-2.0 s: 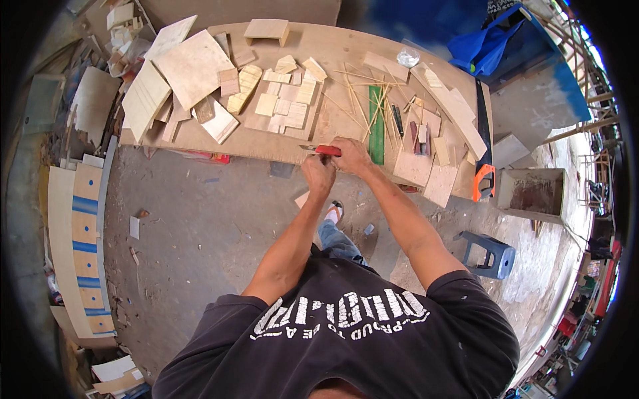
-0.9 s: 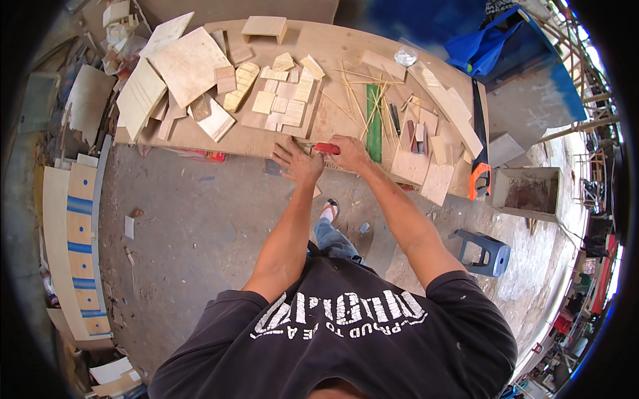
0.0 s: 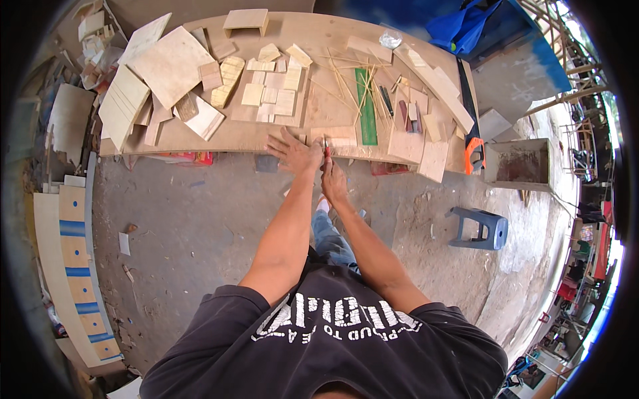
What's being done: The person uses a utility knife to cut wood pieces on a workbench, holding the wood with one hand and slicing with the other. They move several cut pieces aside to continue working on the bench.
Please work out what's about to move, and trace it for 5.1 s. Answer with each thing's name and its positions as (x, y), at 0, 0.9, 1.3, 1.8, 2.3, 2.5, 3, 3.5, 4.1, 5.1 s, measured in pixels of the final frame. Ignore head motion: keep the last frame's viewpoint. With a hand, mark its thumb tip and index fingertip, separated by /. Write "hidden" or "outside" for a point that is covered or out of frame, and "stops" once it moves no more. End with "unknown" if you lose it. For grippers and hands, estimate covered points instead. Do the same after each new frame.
red utility knife: (326, 152) (326, 152) (327, 153) (328, 153) (328, 148) (327, 148) (347, 140) (339, 134) (349, 121) (336, 129)
right hand: (327, 158)/(323, 169) (325, 160)/(324, 170) (324, 158)/(325, 169) (323, 158)/(324, 169) (323, 153)/(324, 163) (322, 149)/(322, 159) (342, 148)/(345, 146) (340, 144)/(343, 140) (344, 130)/(348, 128) (337, 136)/(339, 132)

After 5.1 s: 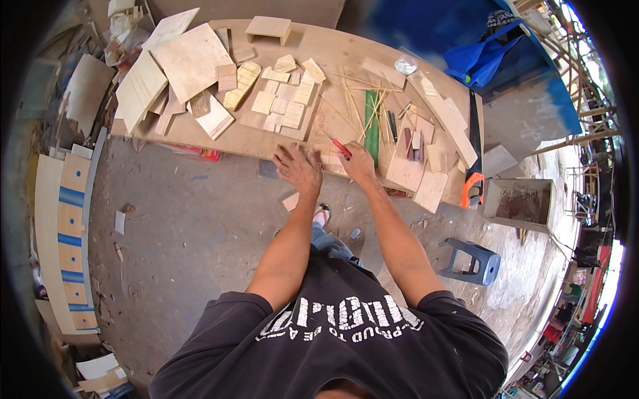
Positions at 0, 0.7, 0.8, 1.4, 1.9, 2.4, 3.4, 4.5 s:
red utility knife: (340, 148) (331, 149) (329, 150) stops
left hand: (316, 150)/(292, 145) (322, 158)/(322, 153) (324, 158)/(322, 152) (322, 157)/(321, 151) (311, 162)/(308, 156) (322, 154)/(318, 152) (324, 157)/(320, 155) (316, 155)/(300, 149)
right hand: (340, 155)/(343, 151) (335, 156)/(337, 151) (334, 156)/(334, 152) (332, 154)/(330, 149) (330, 155)/(330, 149) (330, 154)/(328, 150) (326, 158)/(326, 150) (331, 155)/(331, 150)

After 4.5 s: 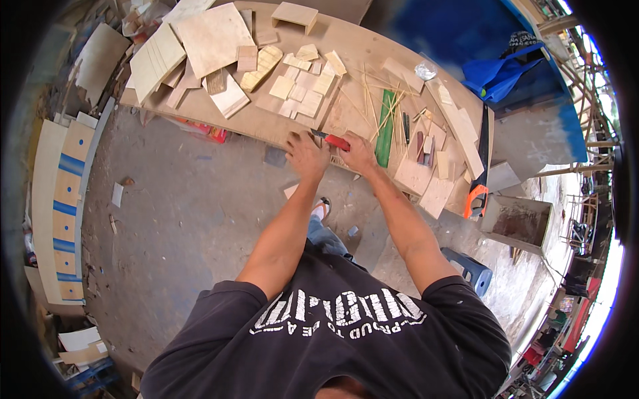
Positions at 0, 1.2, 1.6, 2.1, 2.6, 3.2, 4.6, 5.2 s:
red utility knife: (335, 141) (364, 141) (340, 160) (338, 159) (337, 161) (340, 158) (337, 161) (350, 166)
left hand: (325, 146)/(310, 139) (331, 148)/(306, 135) (334, 147)/(303, 132) (334, 147)/(305, 134) (334, 148)/(306, 135) (334, 148)/(308, 134) (332, 143)/(330, 141) (327, 149)/(329, 143)
right hand: (340, 147)/(341, 143) (352, 150)/(350, 153) (339, 165)/(330, 174) (335, 165)/(333, 172) (333, 165)/(331, 176) (334, 154)/(331, 165) (334, 164)/(331, 176) (347, 171)/(335, 182)

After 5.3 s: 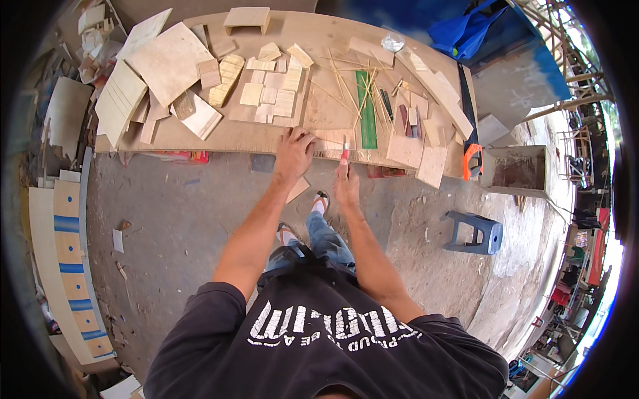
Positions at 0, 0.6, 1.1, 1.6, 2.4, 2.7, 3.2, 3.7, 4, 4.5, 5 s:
red utility knife: (344, 156) (333, 158) (330, 158) (330, 157) (386, 160) (386, 173) (380, 194) (376, 185) (378, 183) (387, 173) (382, 165)
left hand: (314, 144)/(314, 139) (321, 142)/(321, 140) (319, 141)/(320, 141) (321, 143)/(322, 140) (321, 142)/(321, 140) (305, 134)/(306, 131) (310, 127)/(312, 123) (325, 123)/(327, 116) (329, 124)/(332, 117) (319, 120)/(323, 116) (306, 128)/(303, 127)
right hand: (341, 160)/(337, 171) (333, 162)/(331, 170) (330, 162)/(330, 169) (330, 163)/(330, 173) (372, 161)/(377, 162) (372, 173)/(375, 177) (367, 196)/(370, 199) (365, 188)/(369, 192) (367, 186)/(372, 190) (377, 178)/(382, 180) (370, 171)/(376, 174)

